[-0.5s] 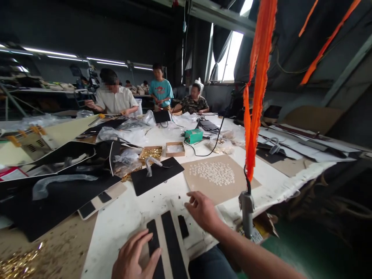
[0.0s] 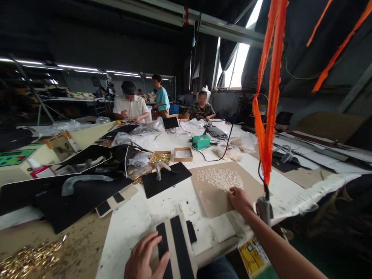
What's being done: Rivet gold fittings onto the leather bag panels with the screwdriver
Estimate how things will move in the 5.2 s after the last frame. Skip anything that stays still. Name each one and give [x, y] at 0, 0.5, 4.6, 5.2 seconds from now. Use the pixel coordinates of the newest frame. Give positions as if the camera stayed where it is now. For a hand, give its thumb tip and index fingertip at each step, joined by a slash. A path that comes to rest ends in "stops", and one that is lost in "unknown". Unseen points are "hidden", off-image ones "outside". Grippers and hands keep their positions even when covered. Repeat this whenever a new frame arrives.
left hand: [164, 250]/[160, 238] [165, 252]/[161, 240] [164, 273]/[161, 252] [164, 275]/[161, 252]

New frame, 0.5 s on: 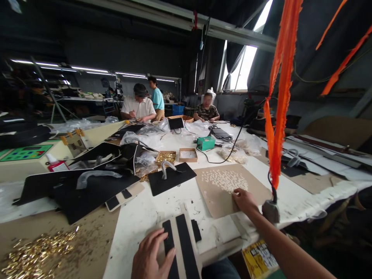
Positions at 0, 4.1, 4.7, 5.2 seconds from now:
beige leather panel with black stripes: [181, 254] [182, 251] [184, 251] outside
left hand: [171, 247]/[167, 235] [169, 267]/[168, 247] [169, 269]/[168, 247] [172, 263]/[170, 245]

